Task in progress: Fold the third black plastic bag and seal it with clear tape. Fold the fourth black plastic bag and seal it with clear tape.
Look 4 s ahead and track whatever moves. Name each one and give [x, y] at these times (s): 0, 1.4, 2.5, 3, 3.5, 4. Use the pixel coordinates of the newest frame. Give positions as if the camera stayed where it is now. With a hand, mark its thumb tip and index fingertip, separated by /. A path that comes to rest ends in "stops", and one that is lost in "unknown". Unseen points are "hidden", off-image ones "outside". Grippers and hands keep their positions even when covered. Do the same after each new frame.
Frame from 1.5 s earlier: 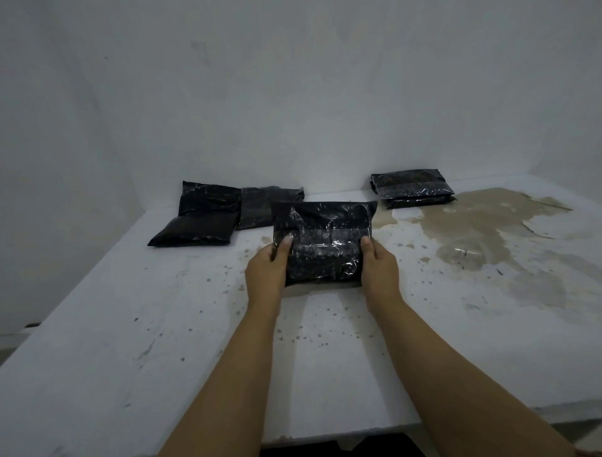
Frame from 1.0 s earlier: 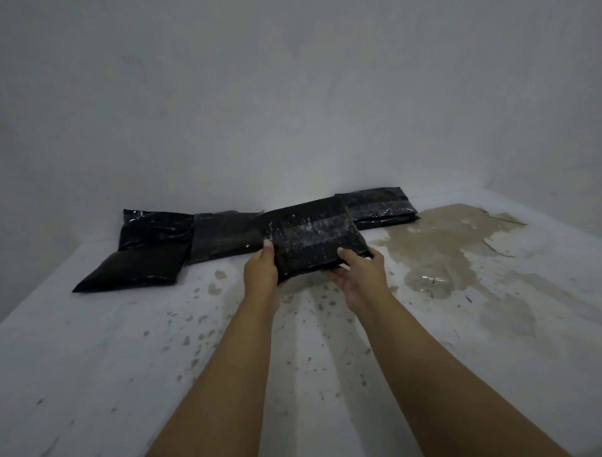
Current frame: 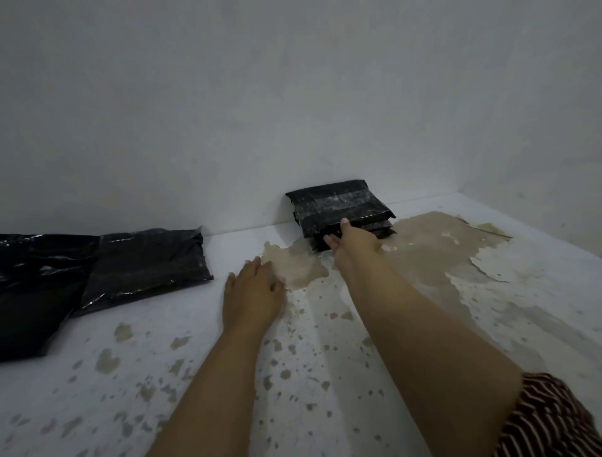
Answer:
black plastic bag: [146, 269] [146, 269] [154, 305] [153, 410] outside outside
left hand: [276, 275]/[266, 256] [113, 357]/[91, 328] [23, 327]/[10, 325] outside/[35, 447] outside outside
right hand: [338, 221]/[345, 228] [177, 267]/[207, 263] [178, 360]/[182, 331] [173, 401]/[180, 385] [203, 372]/[195, 379] [170, 432]/[157, 433]

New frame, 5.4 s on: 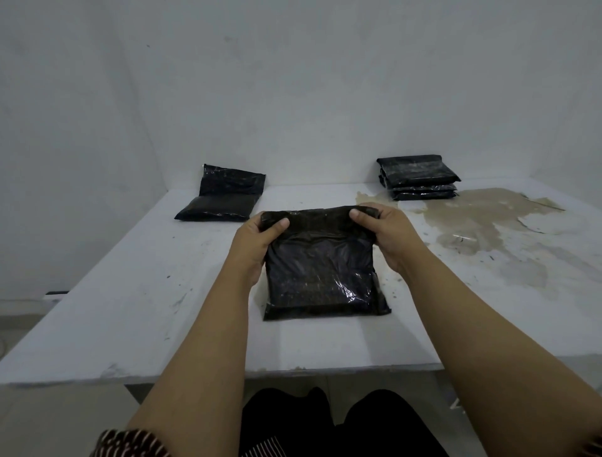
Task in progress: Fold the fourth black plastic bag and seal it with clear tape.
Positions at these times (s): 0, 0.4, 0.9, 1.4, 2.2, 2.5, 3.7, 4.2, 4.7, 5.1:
black plastic bag: [322, 264] [323, 261] [325, 257] [325, 258] [318, 269] [311, 272] [309, 277] [314, 276] stops
left hand: [288, 220]/[287, 216] [289, 212]/[290, 206] [294, 207]/[299, 202] [294, 229]/[279, 214] [280, 245]/[280, 246] [287, 246]/[278, 232] [275, 264]/[289, 259] [310, 272]/[305, 254] [275, 242]/[261, 241] [276, 255]/[273, 246]
right hand: [350, 212]/[347, 209] [349, 208]/[347, 205] [328, 206]/[325, 196] [327, 207]/[322, 205] [322, 238]/[321, 241] [324, 251]/[316, 244] [329, 258]/[315, 253] [320, 265]/[317, 262] [305, 298]/[311, 259] [306, 298]/[313, 265]

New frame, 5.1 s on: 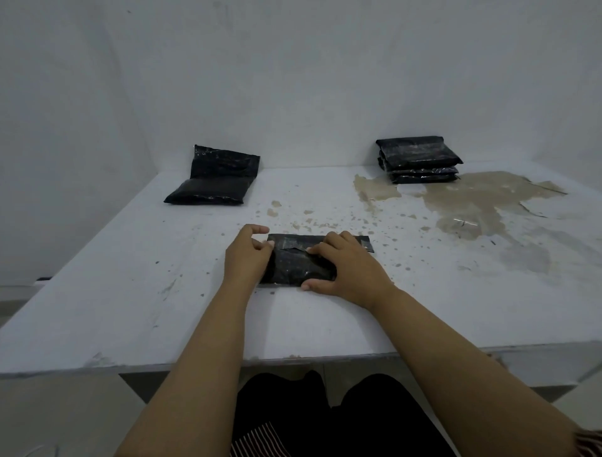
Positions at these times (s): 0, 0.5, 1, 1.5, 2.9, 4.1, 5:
black plastic bag: [312, 260] [317, 262] [328, 261] [339, 250] [374, 237] [373, 237] [359, 248]
strip of clear tape: hidden hidden hidden hidden [493, 228] [514, 214] [382, 199]
left hand: [270, 239]/[267, 230] [317, 256]/[315, 242] [343, 281]/[332, 242] [356, 264]/[339, 229] [391, 252]/[385, 219] [391, 252]/[384, 222] [366, 229]/[364, 230]
right hand: [301, 284]/[308, 249] [309, 283]/[323, 255] [376, 235]/[377, 232] [378, 236]/[376, 233] [494, 236]/[488, 229] [501, 220]/[516, 211] [397, 181]/[397, 168]

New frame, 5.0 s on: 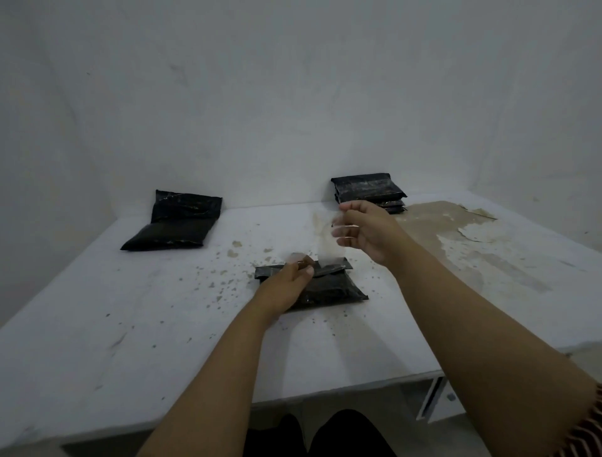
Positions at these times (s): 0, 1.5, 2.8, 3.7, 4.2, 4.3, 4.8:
strip of clear tape: [327, 237] [319, 246] [312, 256] [312, 258] [313, 262] stops
left hand: [316, 266]/[315, 266] [266, 245]/[288, 259] [267, 247]/[283, 263] [266, 246]/[282, 264] [269, 246]/[285, 266] [273, 248]/[287, 268] [275, 249]/[290, 269]
right hand: [339, 221]/[339, 209] [339, 244]/[331, 244] [340, 270]/[348, 269] [346, 255]/[342, 260] [344, 258]/[346, 262] [348, 256]/[348, 262] [362, 244]/[367, 259]

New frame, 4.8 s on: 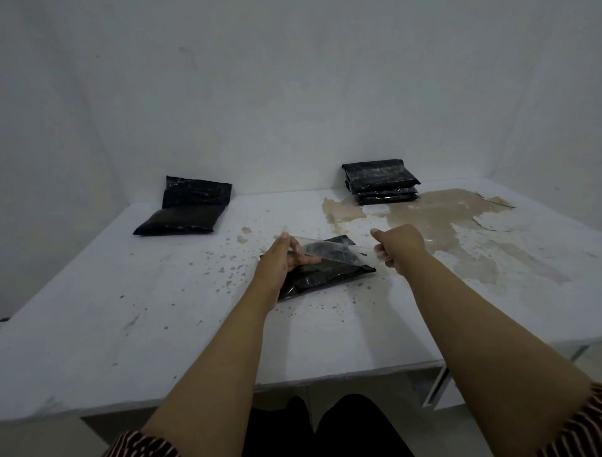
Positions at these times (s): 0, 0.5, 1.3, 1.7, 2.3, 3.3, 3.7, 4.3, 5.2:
black plastic bag: [318, 268] [319, 273] [315, 272] [307, 273] [304, 273] [298, 276] stops
strip of clear tape: [327, 251] [327, 252] [323, 239] [315, 240] [297, 237] [293, 258] stops
left hand: [285, 235]/[299, 255] [280, 231]/[295, 252] [264, 232]/[287, 249] [256, 235]/[278, 251] [241, 239]/[260, 254] [233, 260]/[241, 274] [246, 256]/[250, 268] [253, 253]/[242, 252] [248, 253]/[241, 258]
right hand: [373, 232]/[378, 246] [357, 264]/[366, 263] [379, 234]/[374, 233] [368, 241]/[372, 243] [354, 233]/[349, 238] [346, 251]/[347, 246] [352, 263]/[347, 255] [354, 252]/[347, 249] [350, 251]/[350, 246]

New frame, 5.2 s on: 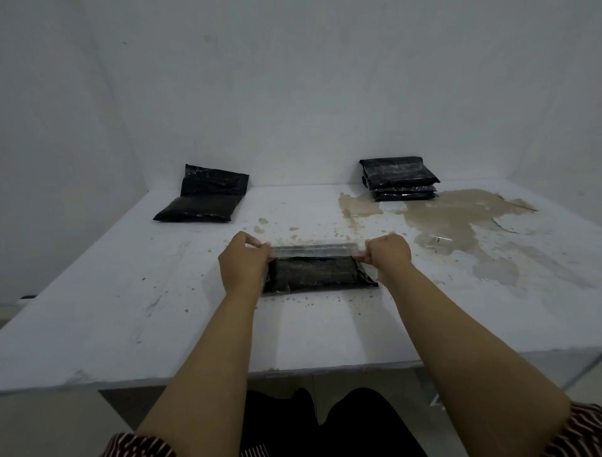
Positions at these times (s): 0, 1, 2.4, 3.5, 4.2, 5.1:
strip of clear tape: [313, 251] [314, 254] [309, 256] [297, 260] [302, 262] [311, 257]
left hand: [267, 243]/[260, 246] [265, 249]/[262, 252] [265, 251]/[261, 253] [254, 246]/[252, 253] [291, 240]/[294, 224] [294, 253]/[282, 232]
right hand: [367, 245]/[369, 241] [369, 251]/[369, 248] [356, 245]/[337, 247] [304, 270]/[309, 245] [304, 270]/[307, 247] [325, 255]/[324, 239]

